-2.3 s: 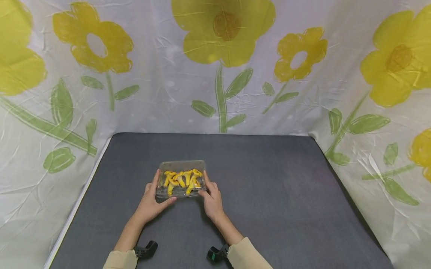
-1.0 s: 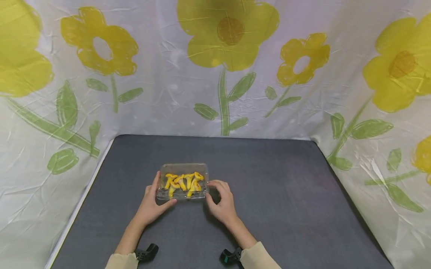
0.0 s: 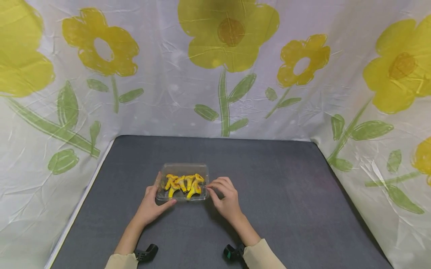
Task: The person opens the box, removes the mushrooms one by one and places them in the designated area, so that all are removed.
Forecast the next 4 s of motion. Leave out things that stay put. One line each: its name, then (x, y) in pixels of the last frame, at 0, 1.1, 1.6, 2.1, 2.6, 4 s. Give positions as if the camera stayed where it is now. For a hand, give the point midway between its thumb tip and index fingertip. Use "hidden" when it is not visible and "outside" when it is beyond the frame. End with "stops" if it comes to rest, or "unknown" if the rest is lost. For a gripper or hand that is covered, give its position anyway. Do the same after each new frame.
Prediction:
clear plastic hinged box: (183, 182) (184, 180) (184, 175) stops
right hand: (203, 187) (205, 158) (205, 144) (204, 139) (205, 145) (208, 150)

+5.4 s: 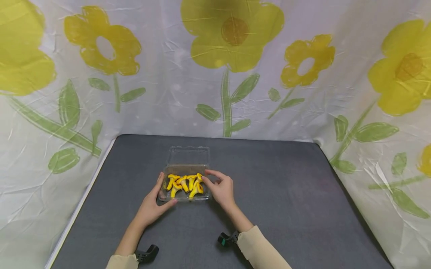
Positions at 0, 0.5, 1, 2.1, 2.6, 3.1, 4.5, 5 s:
yellow chanterelle mushroom: (198, 180) (198, 180) (200, 178) (199, 179) (198, 178) (199, 172) (222, 161) (222, 163)
right hand: (199, 174) (196, 175) (194, 176) (196, 176) (198, 172) (198, 168) (221, 158) (222, 160)

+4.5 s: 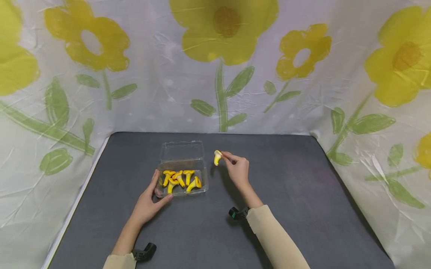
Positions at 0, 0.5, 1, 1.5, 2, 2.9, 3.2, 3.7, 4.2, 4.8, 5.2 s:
yellow chanterelle mushroom: (218, 157) (218, 159) (221, 160) (219, 165) (219, 165) (215, 165) stops
right hand: (217, 154) (218, 156) (220, 158) (219, 161) (219, 161) (220, 159) (220, 157) (213, 155) (198, 170) (192, 178) (189, 180)

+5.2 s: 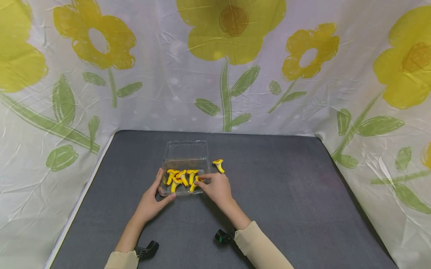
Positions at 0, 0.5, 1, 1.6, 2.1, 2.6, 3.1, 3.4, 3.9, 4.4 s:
yellow chanterelle mushroom: (195, 184) (195, 183) (195, 182) (197, 174) (205, 168) (218, 163) (230, 162) stops
right hand: (193, 179) (193, 181) (194, 177) (197, 170) (206, 164) (219, 160) (230, 159) stops

